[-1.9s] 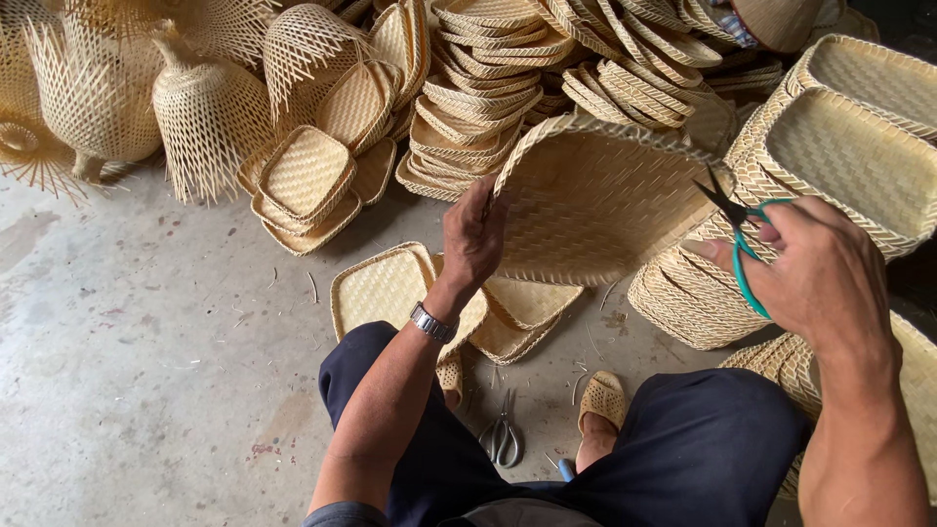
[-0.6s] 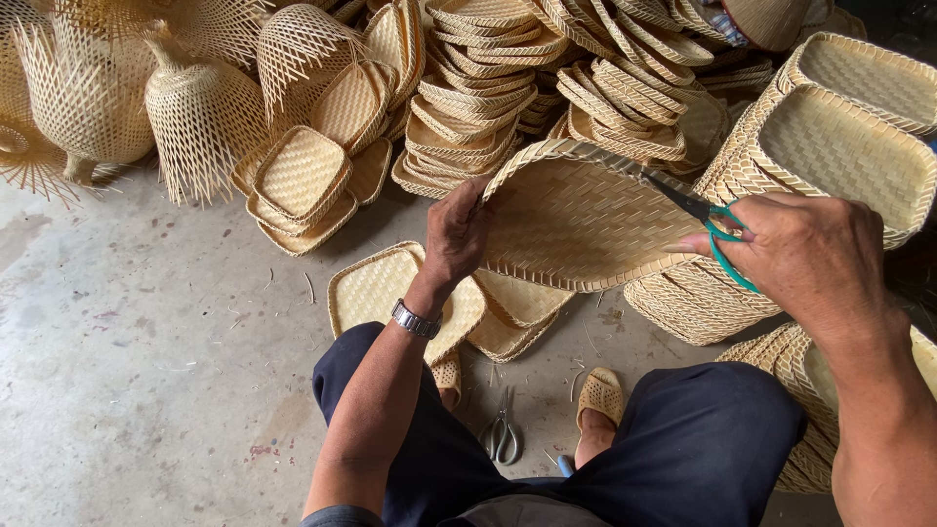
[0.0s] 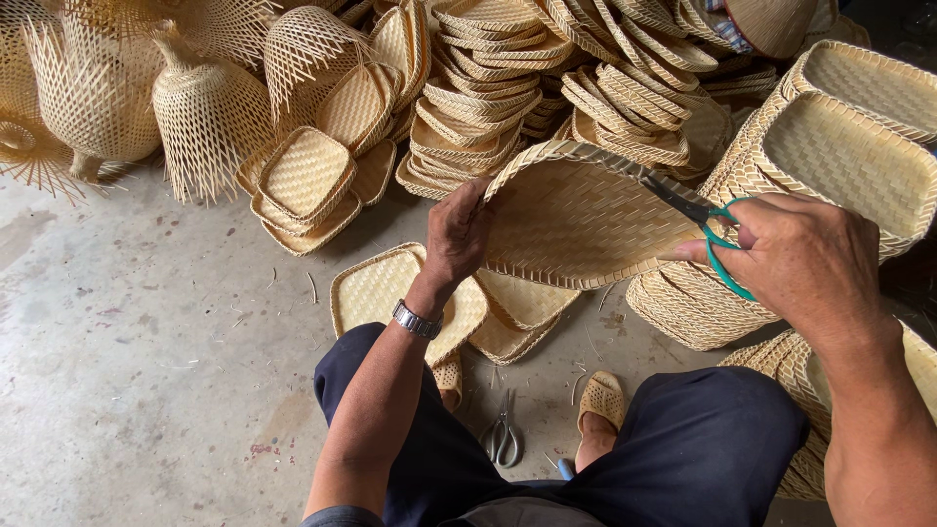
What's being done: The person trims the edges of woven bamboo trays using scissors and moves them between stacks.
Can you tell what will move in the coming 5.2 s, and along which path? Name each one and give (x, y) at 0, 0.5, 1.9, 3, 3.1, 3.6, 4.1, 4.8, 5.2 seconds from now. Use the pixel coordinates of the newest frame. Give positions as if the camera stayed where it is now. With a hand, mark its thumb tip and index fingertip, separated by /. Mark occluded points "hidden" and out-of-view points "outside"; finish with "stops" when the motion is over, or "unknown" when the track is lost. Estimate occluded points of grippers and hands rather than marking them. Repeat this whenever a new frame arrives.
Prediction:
teal-handled scissors: (707, 220) (701, 223) (673, 229) (649, 213) (650, 214) (664, 223) (653, 237) (652, 247) (711, 202)
woven bamboo tray: (589, 217) (586, 214) (578, 199) (550, 199) (551, 199) (523, 200) (519, 197) (514, 190) (524, 195)
left hand: (496, 205)/(499, 184) (489, 208)/(496, 184) (501, 200)/(501, 176) (503, 216)/(516, 174) (502, 217)/(515, 175) (515, 229)/(526, 190) (521, 233)/(538, 196) (523, 228)/(543, 202) (506, 198)/(520, 169)
right hand: (677, 259)/(758, 252) (680, 265)/(750, 255) (640, 260)/(696, 246) (630, 244)/(693, 240) (637, 243)/(693, 241) (641, 262)/(707, 250) (641, 278)/(704, 259) (651, 290)/(695, 256) (679, 256)/(718, 204)

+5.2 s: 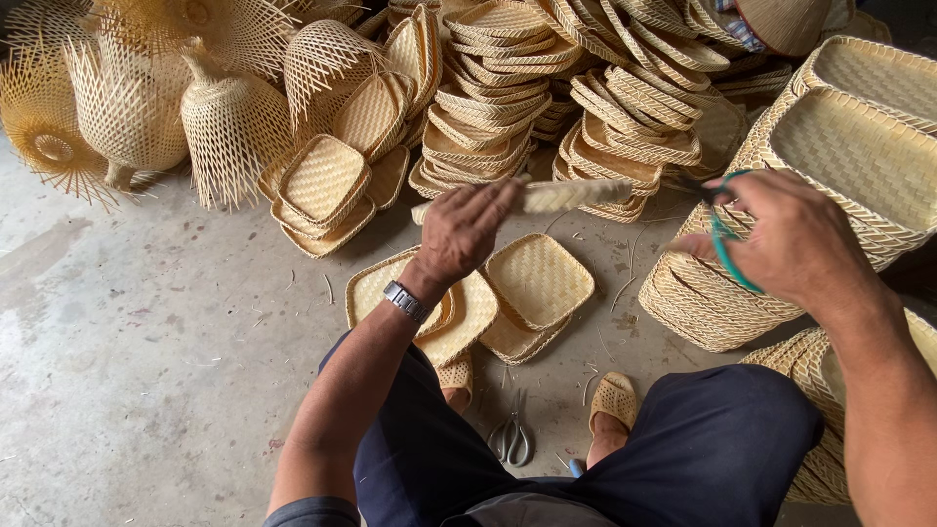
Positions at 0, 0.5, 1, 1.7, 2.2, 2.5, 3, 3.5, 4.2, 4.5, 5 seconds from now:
teal-handled scissors: (714, 202) (721, 257) (764, 255) outside outside outside outside (793, 399) (786, 402) (816, 392) (610, 325)
woven bamboo tray: (530, 198) (577, 167) (638, 179) outside outside outside outside (906, 390) stops
left hand: (512, 200)/(525, 172) (484, 187)/(484, 170) (524, 189)/(534, 193) (535, 305)/(531, 316) (533, 337)/(524, 340) (534, 340)/(523, 335) (543, 344)/(530, 340) (547, 349)/(534, 342) (544, 349)/(532, 342) (535, 333)/(536, 315) (524, 355)/(528, 340)
right hand: (683, 256)/(722, 204) (685, 260)/(699, 264) (755, 243)/(769, 268) outside outside outside outside (794, 357)/(761, 379) (769, 369)/(761, 397) (783, 366)/(794, 359) (600, 337)/(631, 331)

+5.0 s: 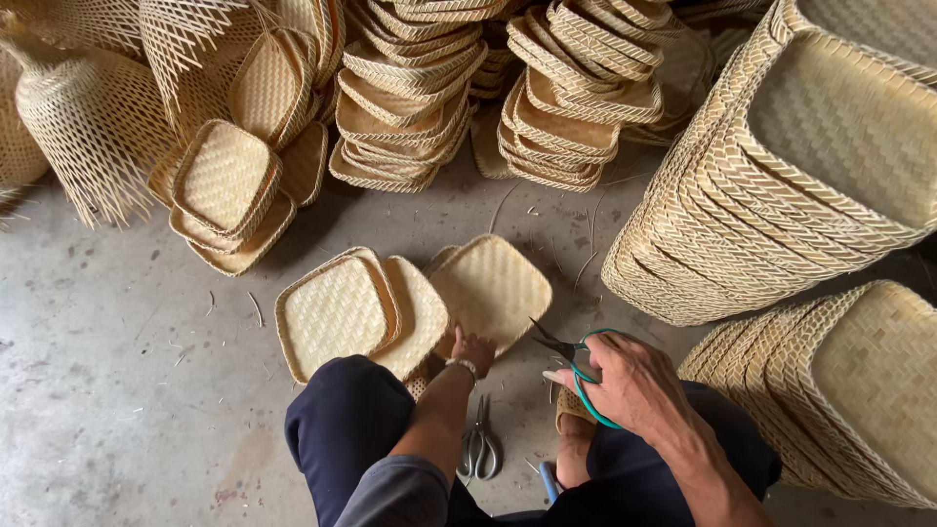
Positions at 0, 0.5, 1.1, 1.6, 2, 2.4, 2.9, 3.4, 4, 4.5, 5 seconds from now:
teal-handled scissors: (571, 356) (614, 336) (677, 239) (661, 264) (736, 224) (724, 227) (721, 235) (719, 238) (793, 238) (740, 238) (696, 249)
woven bamboo tray: (489, 293) (513, 285) (534, 160) (571, 186) (576, 211) (551, 238) (534, 226) (500, 158) (555, 197) (558, 177) (542, 142)
left hand: (488, 360)/(491, 342) (532, 334)/(537, 317) (556, 342)/(562, 293) (282, 206)/(255, 163) (315, 194)/(337, 166) (453, 250)/(427, 200) (434, 230)/(421, 206) (369, 212)/(372, 186) (370, 209)/(392, 196) (362, 220)/(387, 200) (377, 228)/(398, 209)
right hand: (561, 374)/(596, 360) (587, 335)/(627, 334) (639, 214)/(661, 253) (638, 247)/(655, 254) (679, 219)/(700, 247) (662, 239)/(693, 269) (665, 246)/(667, 247) (660, 246)/(668, 239) (741, 231)/(734, 242) (701, 239)/(688, 260) (648, 263)/(650, 264)

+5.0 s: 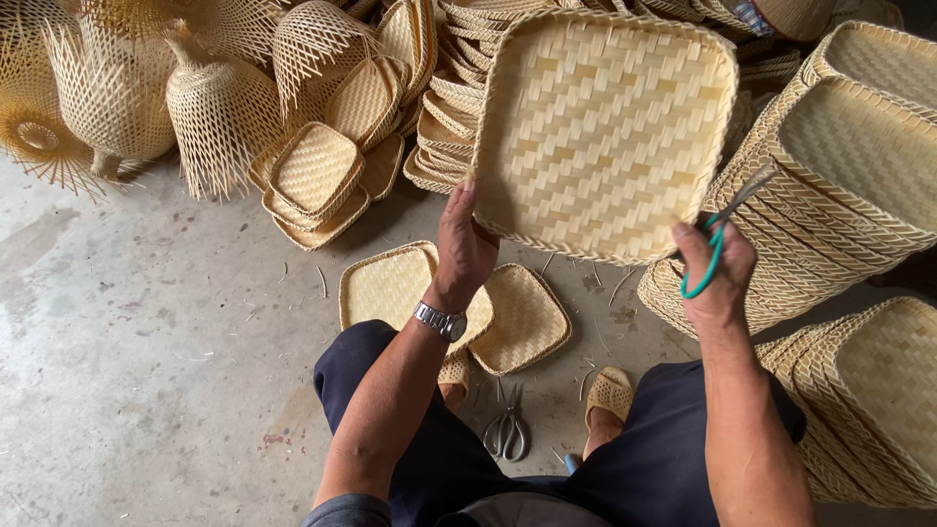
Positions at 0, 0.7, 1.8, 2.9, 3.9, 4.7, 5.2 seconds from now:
teal-handled scissors: (720, 222) (753, 214) (670, 240) (745, 221) (763, 200) (822, 220) (861, 221)
woven bamboo tray: (603, 136) (608, 178) (554, 197) (606, 173) (633, 185) (668, 175) (692, 168)
left hand: (469, 187)/(486, 176) (569, 253)/(572, 224) (533, 234)/(533, 211) (469, 182)/(485, 174) (644, 282)/(638, 236) (608, 258)/(609, 227) (505, 231)/(467, 210)
right hand: (681, 231)/(683, 235) (729, 216)/(711, 209) (659, 257)/(690, 266) (703, 240)/(705, 234) (727, 184)/(727, 214) (789, 196)/(788, 184) (831, 202)/(816, 163)

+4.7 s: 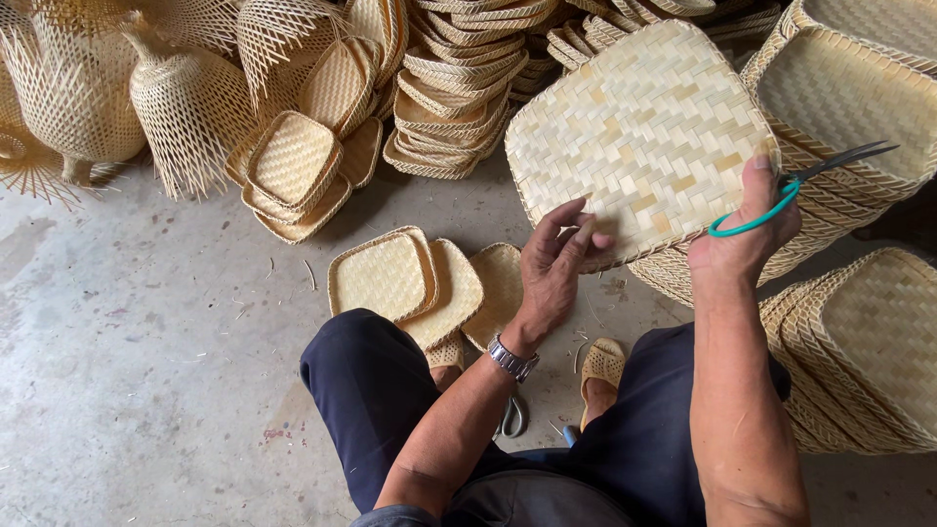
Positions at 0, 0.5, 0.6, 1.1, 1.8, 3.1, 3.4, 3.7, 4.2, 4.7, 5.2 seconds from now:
teal-handled scissors: (795, 181) (833, 180) (836, 177) (839, 185) (854, 188) (864, 194) (839, 186) (716, 207) (607, 237) (601, 241) (603, 233)
woven bamboo tray: (641, 146) (665, 138) (664, 134) (663, 130) (681, 122) (695, 128) (655, 148) (561, 128) (537, 122) (532, 128) (531, 127)
left hand: (586, 235)/(585, 203) (483, 216)/(443, 196) (490, 219)/(487, 200) (562, 238)/(565, 212) (595, 261)/(565, 209) (535, 242)/(514, 222) (494, 198)/(517, 174) (460, 179)/(463, 169) (449, 180)/(448, 173) (448, 180)/(449, 173) (440, 181)/(441, 177)
right hand: (761, 159)/(761, 147) (802, 163)/(787, 125) (805, 163)/(794, 123) (818, 168)/(802, 124) (829, 171)/(816, 121) (841, 174)/(828, 130) (812, 173)/(794, 124) (685, 207)/(714, 202) (622, 249)/(640, 250) (608, 251)/(625, 253) (612, 249)/(635, 237)

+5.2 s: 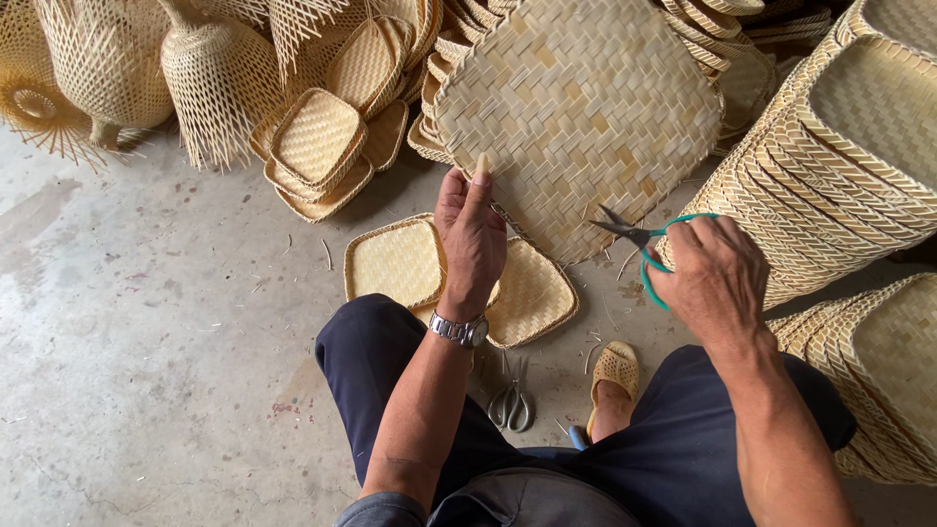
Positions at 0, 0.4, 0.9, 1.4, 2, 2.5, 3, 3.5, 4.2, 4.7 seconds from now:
teal-handled scissors: (641, 237) (640, 229) (629, 229) (622, 231) (621, 257) (621, 262) (622, 241) (633, 241) (616, 245) (708, 224)
woven bamboo tray: (578, 123) (575, 125) (571, 129) (565, 128) (582, 138) (566, 120) (584, 125) (537, 97) (519, 124) (538, 102)
left hand: (479, 172)/(480, 168) (476, 159)/(477, 151) (464, 159)/(470, 149) (462, 158)/(467, 150) (469, 162)/(474, 149) (461, 167)/(464, 155) (481, 178)/(483, 156) (447, 170)/(447, 169) (445, 168)/(448, 165) (447, 176)/(445, 160)
right hand: (648, 254)/(675, 244) (653, 240)/(677, 237) (642, 241)/(665, 238) (632, 241)/(657, 241) (629, 267)/(650, 270) (618, 283)/(655, 276) (631, 251)/(649, 256) (633, 258)/(660, 228) (621, 253)/(644, 256) (668, 219)/(694, 226)

